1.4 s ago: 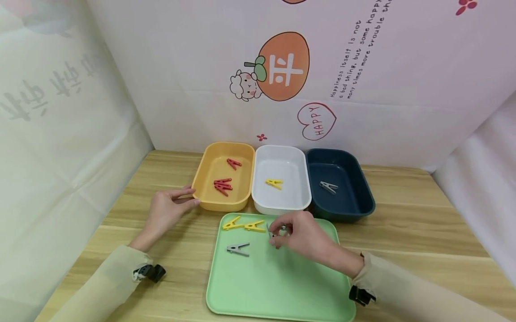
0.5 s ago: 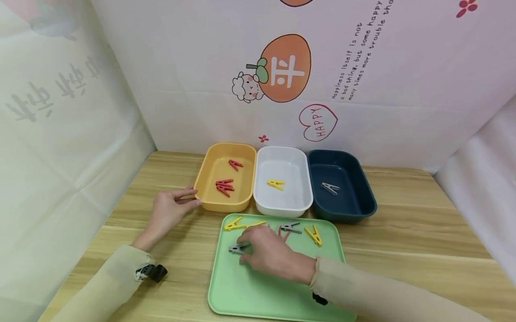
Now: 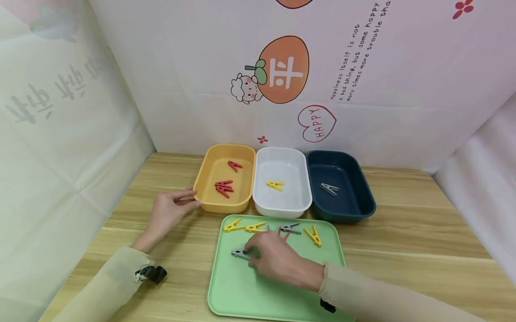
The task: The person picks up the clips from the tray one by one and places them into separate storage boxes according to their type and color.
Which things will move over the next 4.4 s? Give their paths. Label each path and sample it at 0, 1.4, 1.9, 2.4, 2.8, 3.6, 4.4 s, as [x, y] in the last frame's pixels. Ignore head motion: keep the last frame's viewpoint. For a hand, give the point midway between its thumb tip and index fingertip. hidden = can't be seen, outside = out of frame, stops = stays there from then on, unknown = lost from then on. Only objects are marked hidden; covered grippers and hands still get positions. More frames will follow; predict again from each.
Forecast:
gray clothespin: [241, 254] [256, 259] [265, 260] [272, 254] [279, 246] [312, 208] [331, 181]
right hand: [251, 259] [268, 263] [276, 261] [284, 254] [293, 244] [329, 208] [344, 180]

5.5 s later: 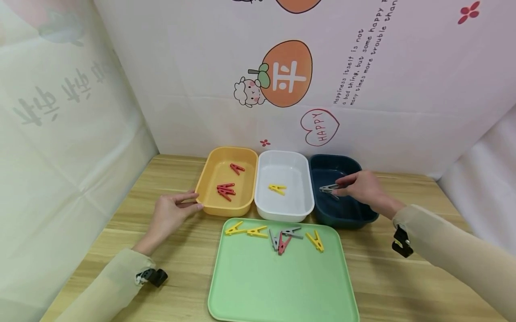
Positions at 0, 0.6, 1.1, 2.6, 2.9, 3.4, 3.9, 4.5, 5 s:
gray clothespin: [329, 188] [325, 192] [326, 199] stops
yellow clothespin: [316, 241] [316, 241] [316, 241] [316, 241] [316, 241] [316, 245] [317, 256] [301, 267] [305, 265]
right hand: [340, 189] [336, 190] [338, 189] [326, 246] [327, 242] [321, 251] [324, 251] [313, 268] [318, 269]

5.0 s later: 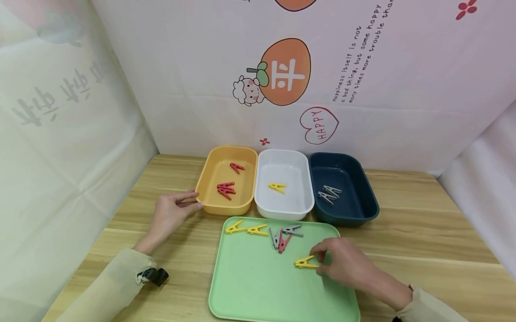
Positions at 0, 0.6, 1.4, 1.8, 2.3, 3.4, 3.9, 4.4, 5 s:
yellow clothespin: [305, 263] [308, 262] [311, 258] [310, 255] [311, 253] [304, 207] [298, 186] [292, 178] [281, 178]
right hand: [319, 267] [321, 266] [324, 255] [323, 255] [325, 251] [319, 207] [311, 186] [304, 177] [292, 177]

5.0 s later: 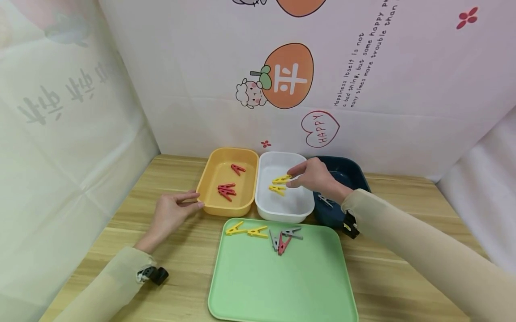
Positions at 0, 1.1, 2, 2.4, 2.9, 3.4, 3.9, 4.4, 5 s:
yellow clothespin: [282, 180] [278, 187] [276, 197] stops
red clothespin: [282, 245] [282, 245] [282, 245] [282, 245] [282, 245] [282, 245] [282, 252] [282, 254] [289, 258]
right hand: [292, 179] [286, 187] [309, 207] [318, 229] [314, 248] [298, 248] [295, 253] [293, 254] [303, 259]

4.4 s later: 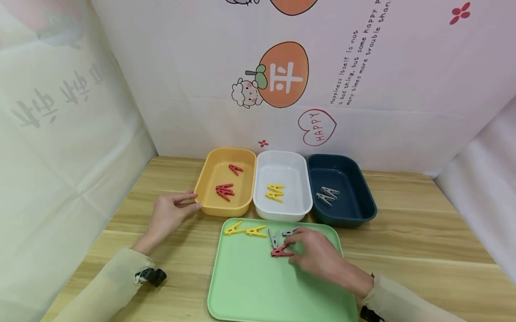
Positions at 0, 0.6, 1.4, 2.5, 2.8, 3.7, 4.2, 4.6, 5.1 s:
red clothespin: [281, 253] [288, 257] [293, 257] [296, 257] [297, 256] [295, 239] [291, 219] [285, 204] [273, 188]
right hand: [292, 253] [302, 258] [306, 261] [308, 258] [309, 255] [308, 237] [305, 218] [299, 204] [287, 189]

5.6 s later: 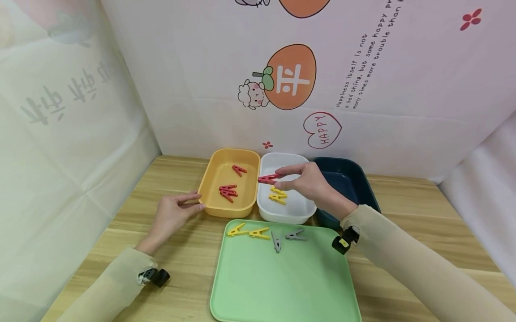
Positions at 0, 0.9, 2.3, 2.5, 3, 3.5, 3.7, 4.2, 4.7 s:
red clothespin: [268, 180] [239, 171] [233, 165] [242, 183] stops
right hand: [281, 179] [250, 170] [241, 164] [243, 162] [265, 185] [301, 230] [314, 239] [326, 250] [326, 252]

